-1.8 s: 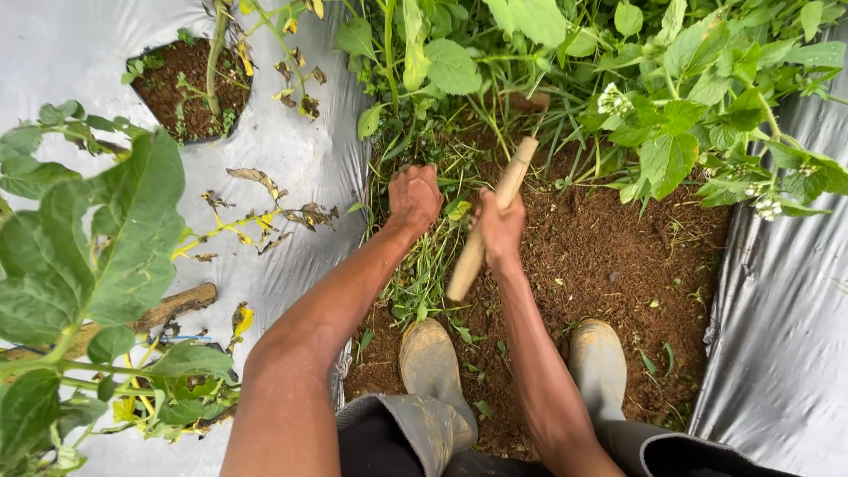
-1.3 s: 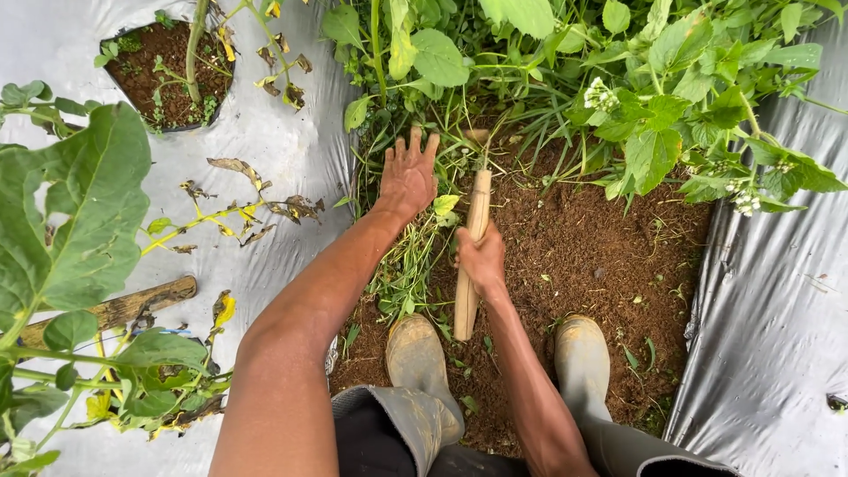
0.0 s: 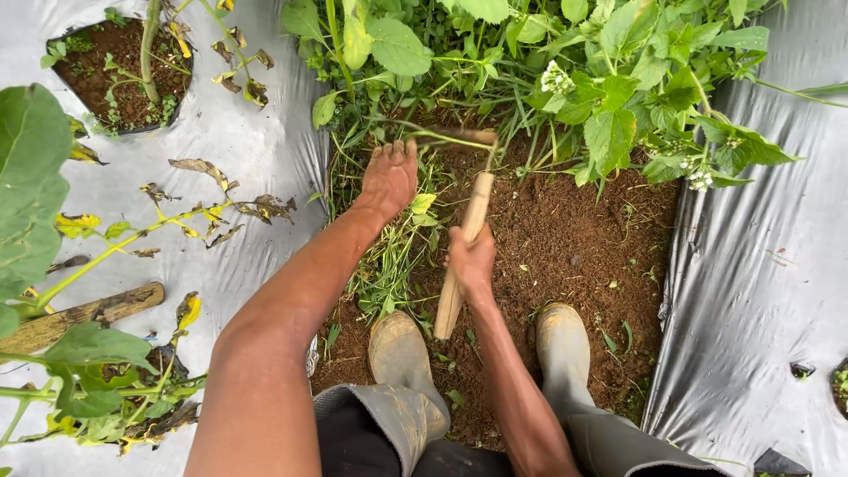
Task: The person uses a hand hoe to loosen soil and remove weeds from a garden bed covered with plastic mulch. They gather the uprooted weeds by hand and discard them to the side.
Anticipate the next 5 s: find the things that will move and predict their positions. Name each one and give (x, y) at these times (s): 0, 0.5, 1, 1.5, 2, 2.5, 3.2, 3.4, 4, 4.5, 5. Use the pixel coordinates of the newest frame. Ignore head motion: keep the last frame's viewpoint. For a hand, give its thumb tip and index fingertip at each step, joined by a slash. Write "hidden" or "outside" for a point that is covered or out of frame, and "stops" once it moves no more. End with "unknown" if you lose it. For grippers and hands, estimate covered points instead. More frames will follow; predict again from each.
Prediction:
wooden-handled hand hoe: (476, 212) (469, 216) (451, 226) (432, 207) (459, 191) (433, 191) (432, 195) (444, 205) (462, 210) (455, 177) (438, 224)
pile of uprooted weeds: (395, 254) (395, 260) (390, 256) (384, 261) (395, 253) (392, 258) (400, 263) (398, 262) (404, 257) (395, 262) (402, 271)
left hand: (415, 181)/(414, 158) (403, 188)/(405, 183) (402, 183)/(405, 185) (403, 207)/(405, 175) (391, 188)/(377, 172) (387, 209)/(379, 191) (395, 220)/(388, 196) (396, 212)/(393, 198) (385, 199)/(389, 191) (406, 223)/(380, 184) (399, 223)/(374, 187)
right hand: (456, 230)/(462, 228) (449, 231)/(458, 226) (432, 241)/(437, 240) (416, 224)/(420, 222) (443, 215)/(450, 205) (419, 218)/(425, 203) (425, 219)/(428, 204) (435, 234)/(441, 215) (447, 228)/(449, 225) (433, 196)/(436, 193) (428, 247)/(433, 245)

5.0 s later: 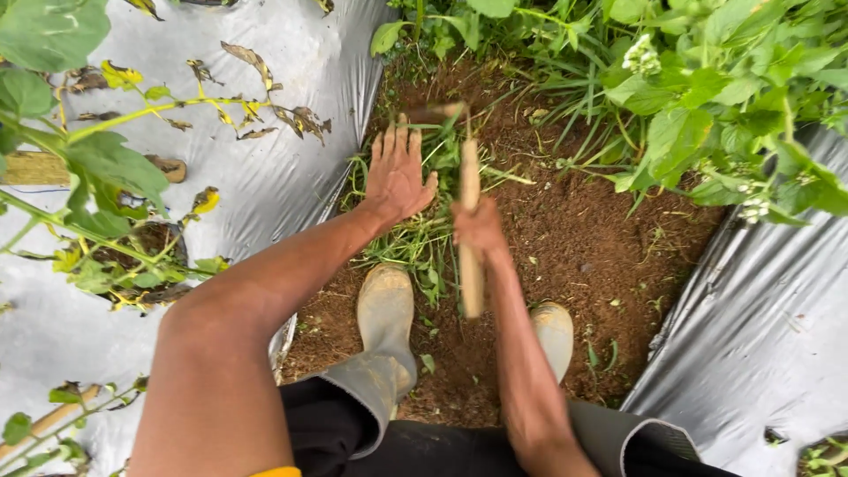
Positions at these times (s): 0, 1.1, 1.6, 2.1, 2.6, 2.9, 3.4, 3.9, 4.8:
wooden-handled hand hoe: (469, 188) (491, 191) (545, 178) (515, 170) (548, 191) (555, 164) (549, 159) (550, 141) (558, 138)
pile of uprooted weeds: (421, 223) (447, 209) (432, 183) stops
left hand: (431, 176)/(416, 132) (415, 204)/(417, 150) (566, 234)/(578, 234) (534, 115)/(552, 103) (533, 116)/(546, 106) (506, 74)/(543, 56) (481, 91)/(503, 71) (509, 104)/(501, 105) (478, 96)/(500, 91)
right hand: (452, 208)/(458, 208) (478, 209)/(484, 202) (520, 201)/(523, 197) (493, 174)/(500, 171) (534, 183)/(528, 194) (543, 153)/(534, 167) (543, 147)/(537, 155) (533, 134)/(528, 143) (544, 132)/(536, 142)

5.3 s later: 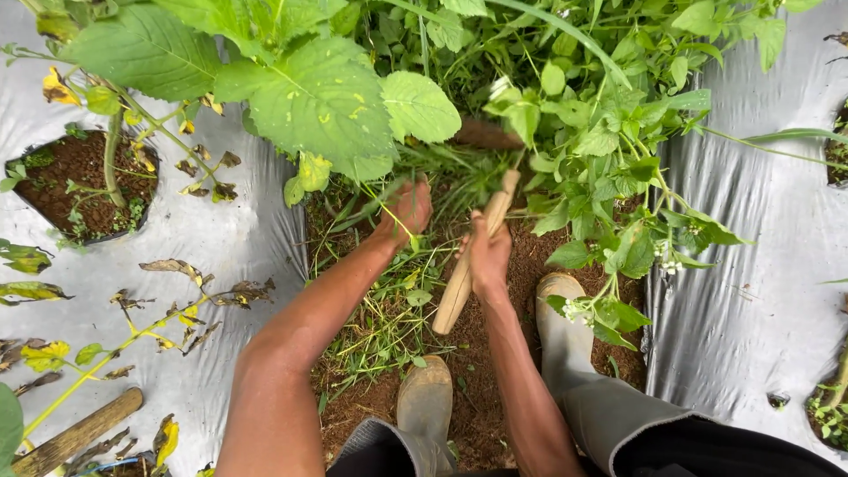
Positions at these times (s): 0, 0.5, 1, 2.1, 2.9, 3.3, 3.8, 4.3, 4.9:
wooden-handled hand hoe: (493, 212) (509, 208) (475, 213) (460, 228) (459, 232) (457, 222) (462, 234) (501, 218) (445, 277)
left hand: (425, 198)/(435, 190) (414, 187)/(427, 188) (390, 183)/(410, 180) (383, 179)/(405, 172) (400, 179)/(429, 177) (428, 198)/(444, 205) (427, 193)/(424, 197) (425, 195)/(426, 191) (462, 218)/(465, 206)
right hand: (478, 214)/(475, 219) (491, 208)/(487, 211) (458, 210)/(456, 217) (444, 233)/(442, 237) (441, 238)/(441, 241) (449, 211)/(449, 217) (437, 264)/(445, 259) (461, 250)/(470, 242) (454, 226)/(452, 224)

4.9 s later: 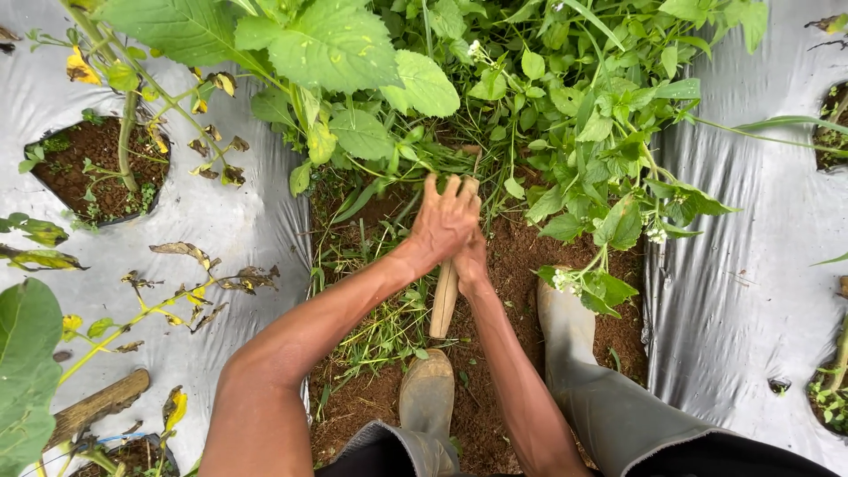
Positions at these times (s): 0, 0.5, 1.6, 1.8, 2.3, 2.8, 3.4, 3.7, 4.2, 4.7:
wooden-handled hand hoe: (449, 272) (464, 212) (458, 245) (484, 211) (508, 241) (541, 238) (510, 207) (457, 250) (466, 246) (457, 173)
left hand: (464, 214)/(467, 201) (427, 191)/(434, 151) (432, 222)/(435, 240) (424, 221)/(423, 236) (403, 211)/(404, 215) (471, 194)/(458, 148) (429, 222)/(431, 210) (436, 239)/(436, 232) (434, 247)/(423, 238) (410, 217)/(411, 195)
right hand: (457, 221)/(455, 220) (452, 226)/(460, 225) (442, 256)/(444, 260) (462, 228)/(464, 229) (487, 246)/(488, 249) (516, 239)/(518, 243) (481, 217)/(483, 220) (446, 264)/(447, 263) (451, 254)/(452, 257) (429, 191)/(432, 194)

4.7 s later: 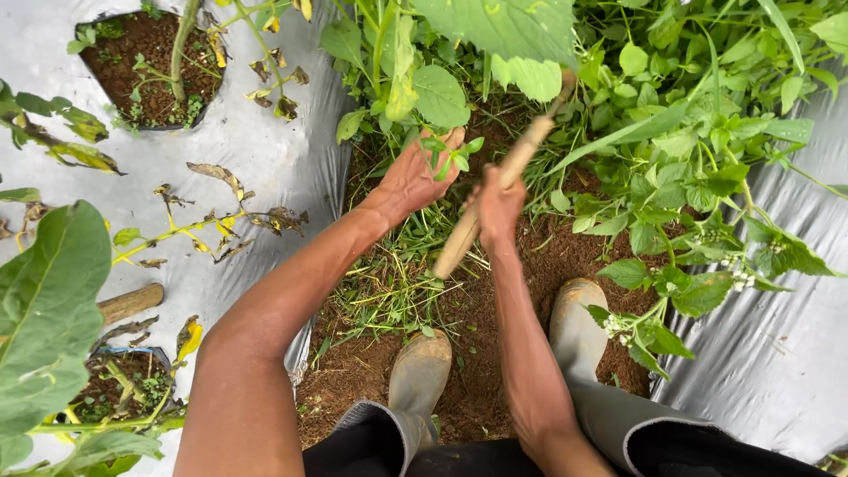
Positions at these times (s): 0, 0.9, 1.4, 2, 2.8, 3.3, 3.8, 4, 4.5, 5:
wooden-handled hand hoe: (514, 162) (460, 185) (458, 212) (477, 189) (433, 203) (424, 238) (484, 199) (414, 243) (485, 187) (463, 174)
tall broad-leaved weed: (417, 46) (334, 63) (359, 47) (346, 38) (337, 35) (351, 30) (348, 44) (357, 34) (354, 41) (348, 39)
left hand: (452, 195)/(458, 172) (380, 138)/(381, 123) (359, 91)/(382, 89) (379, 110)/(384, 94) (382, 126)/(387, 98) (378, 128)/(391, 105) (372, 123)/(385, 83) (363, 124)/(384, 101) (375, 98)/(387, 87) (366, 117)/(382, 92)
right hand: (480, 173)/(481, 178) (440, 201)/(443, 202) (435, 217)/(439, 217) (442, 193)/(441, 194) (410, 220)/(412, 218) (405, 248)/(406, 250) (444, 203)/(450, 201) (393, 252)/(394, 253) (443, 192)/(448, 190) (425, 187)/(429, 186)

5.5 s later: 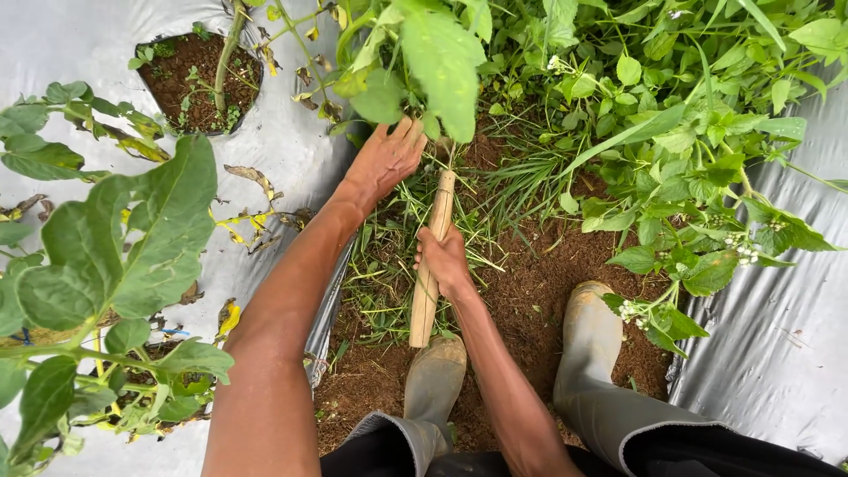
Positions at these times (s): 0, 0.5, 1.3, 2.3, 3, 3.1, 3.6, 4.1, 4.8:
wooden-handled hand hoe: (439, 216) (490, 184) (442, 224) (480, 208) (504, 175) (507, 174) (498, 191) (494, 191) (448, 221)
tall broad-leaved weed: (404, 60) (368, 60) (373, 56) (341, 68) (291, 254) (266, 250) stops
left hand: (401, 152)/(423, 137) (395, 140)/(383, 132) (392, 146)/(398, 120) (381, 202)/(389, 195) (433, 251)/(413, 245) (442, 252)/(424, 252) (380, 178)/(381, 172) (410, 221)/(416, 222) (361, 163)/(378, 142)
right hand: (421, 230)/(422, 233) (458, 195)/(461, 195) (424, 240)/(427, 238) (459, 223)/(460, 216) (480, 190)/(482, 187) (481, 192)/(483, 190) (476, 206)/(477, 206) (472, 207)/(473, 206) (433, 248)/(439, 232)

